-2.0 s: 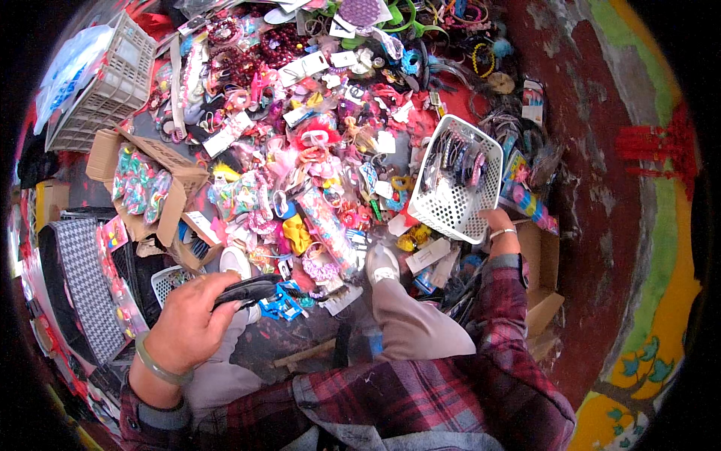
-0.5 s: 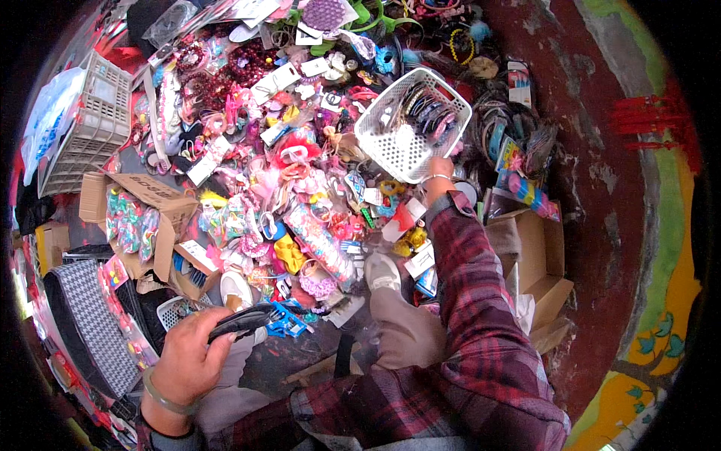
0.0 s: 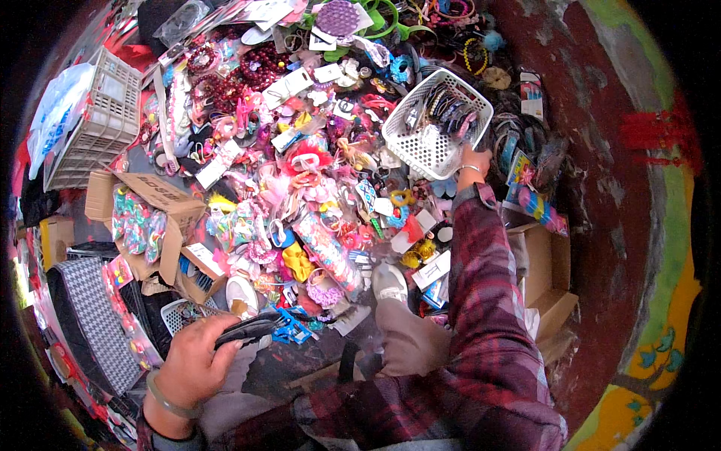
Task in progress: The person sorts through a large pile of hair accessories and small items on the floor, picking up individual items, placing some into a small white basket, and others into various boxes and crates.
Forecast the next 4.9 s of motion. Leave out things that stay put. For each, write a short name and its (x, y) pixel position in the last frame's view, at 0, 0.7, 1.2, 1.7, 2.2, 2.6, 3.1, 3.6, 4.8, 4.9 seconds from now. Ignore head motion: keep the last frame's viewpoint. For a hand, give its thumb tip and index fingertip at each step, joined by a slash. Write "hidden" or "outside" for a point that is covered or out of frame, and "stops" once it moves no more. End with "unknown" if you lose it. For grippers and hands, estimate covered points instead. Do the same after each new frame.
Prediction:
bunch of long black hair clips: (249, 329) (250, 306) (254, 303) (255, 305) (251, 313) (262, 324) stops
brown hair clip: hidden hidden hidden hidden hidden hidden hidden (374, 153) (429, 114) (429, 114)
left hand: (238, 345)/(234, 320) (237, 323)/(236, 298) (241, 320)/(241, 295) (241, 323)/(242, 297) (240, 331)/(239, 306) (250, 341)/(248, 316) stops
right hand: (466, 144)/(476, 147) (436, 141)/(439, 141) (451, 147)/(457, 150) (441, 129)/(442, 133) (416, 130)/(423, 128) (413, 129)/(412, 121) (362, 151)/(367, 142) (373, 158)/(380, 153) (431, 134)/(430, 135) (444, 131)/(446, 128)

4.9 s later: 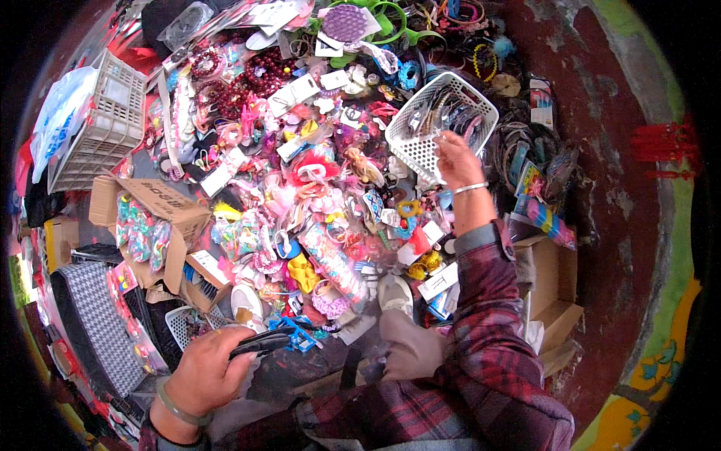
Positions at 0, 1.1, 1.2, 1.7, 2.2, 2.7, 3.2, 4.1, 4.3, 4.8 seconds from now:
bunch of long black hair clips: (263, 343) (263, 329) (260, 328) (259, 321) (258, 336) (260, 337) (261, 339) (272, 367) (293, 380) (288, 372)
light blue hair accessory: (444, 200) (444, 200) (444, 200) (444, 200) (444, 200) (452, 199) (380, 263) (389, 256) (374, 277) hidden
brown headbands with black bow: hidden hidden hidden hidden hidden hidden (418, 224) (405, 219) stops
left hand: (252, 360)/(249, 334) (251, 347)/(250, 321) (251, 345)/(249, 318) (247, 339)/(247, 313) (244, 353)/(243, 328) (248, 352)/(245, 329) (248, 354)/(246, 333) (260, 381)/(259, 358) (277, 394)/(280, 372) (276, 387)/(273, 367)
right hand: (443, 139)/(445, 135) (443, 134)/(447, 135) (437, 136)/(442, 136) (426, 128)/(428, 129) (440, 119)/(441, 117) (446, 200)/(460, 183) (382, 255)/(389, 252) (396, 254)/(395, 243) (383, 272)/(380, 262) (408, 250)/(411, 239)

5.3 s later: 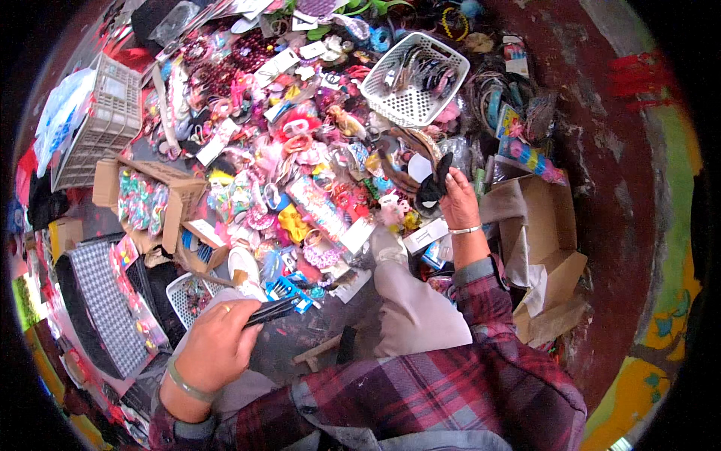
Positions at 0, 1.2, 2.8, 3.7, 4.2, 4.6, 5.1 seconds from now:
round gray and black hand mirror: hidden (426, 200) (454, 156) (515, 108) stops
right hand: (447, 175)/(441, 168) (435, 198)/(447, 183) (461, 163)/(463, 162) (513, 127)/(516, 122) (451, 171)/(460, 170) (475, 171)/(480, 172) (417, 184)/(444, 162)

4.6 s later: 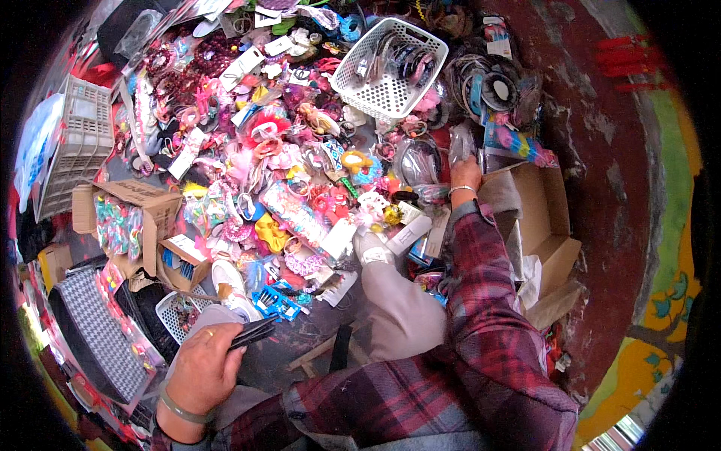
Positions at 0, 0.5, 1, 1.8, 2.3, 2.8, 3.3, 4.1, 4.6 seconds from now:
clear plastic bag of thin headbands: (434, 158) (425, 154) (430, 151) (428, 148) (426, 147) (437, 150) (425, 183) (374, 173) (362, 186)
right hand: (460, 159)/(465, 160) (399, 177)/(426, 152) (408, 165)/(427, 152) (425, 161)/(427, 135) (404, 165)/(407, 160) (431, 167)/(438, 161) (457, 172)/(450, 168) (394, 211)/(394, 201) (373, 217)/(370, 182)

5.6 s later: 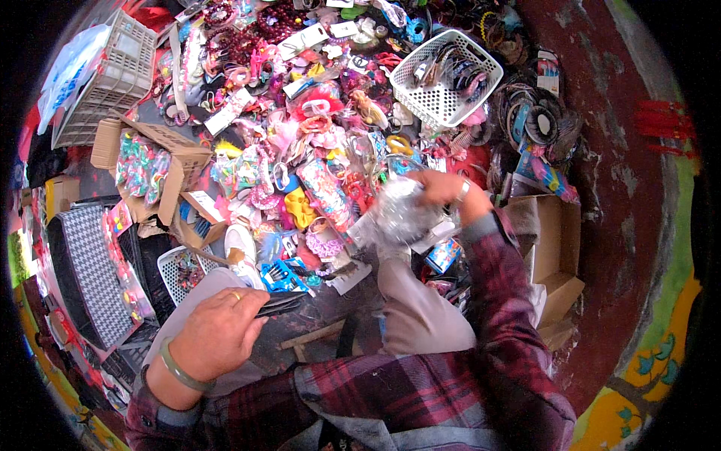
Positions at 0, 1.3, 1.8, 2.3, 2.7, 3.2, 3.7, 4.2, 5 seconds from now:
clear plastic bag of thin headbands: (402, 211) (410, 187) (512, 86) (523, 53) stops
white card of black bobby pins: hidden hidden (435, 167) (435, 167) (435, 167) (436, 167) (436, 178) (435, 174) (396, 190)
right hand: (420, 208)/(401, 186) (432, 194)/(419, 166) (535, 96)/(531, 85) (488, 146)/(486, 146) (456, 170)/(462, 170) (436, 173)/(437, 171) (441, 195)/(438, 189) (434, 205)/(433, 196) (428, 186)/(426, 176)

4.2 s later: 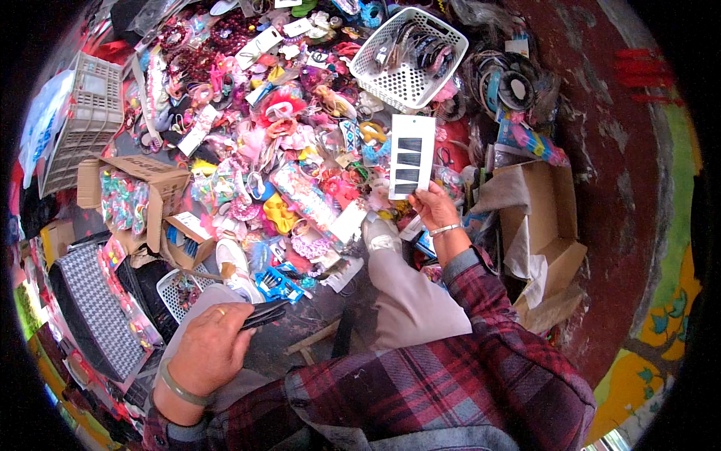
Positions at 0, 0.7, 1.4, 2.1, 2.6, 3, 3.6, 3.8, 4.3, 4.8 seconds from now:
bunch of long black hair clips: (264, 313) hidden hidden (269, 330) stops
white card of black bobby pins: (411, 157) (369, 181) (296, 283) (287, 278) stops
yellow flower hair clip: (412, 172) (412, 172) (412, 172) (412, 172) (378, 187) (361, 175) (348, 192) (332, 193) (308, 196) (308, 196)
gold hair ornament on card: (401, 202) (401, 202) (401, 202) (401, 202) (401, 202) (401, 202) (401, 202) (401, 202) (402, 200) (383, 185)
left hand: (250, 335)/(248, 311) (250, 335)/(250, 312) (248, 356)/(246, 350) (254, 348)/(252, 331) (254, 348)/(256, 327) (256, 347)/(256, 327) (253, 346)/(250, 331) (254, 346)/(254, 327) stops
right hand: (417, 189)/(415, 179) (405, 171)/(402, 161) (325, 278)/(306, 265) (428, 175)/(430, 167) (381, 188)/(383, 182) (368, 189)/(373, 177) (373, 193)/(372, 191) (343, 225)/(337, 205) (414, 209)/(415, 186) (387, 184)/(386, 171)

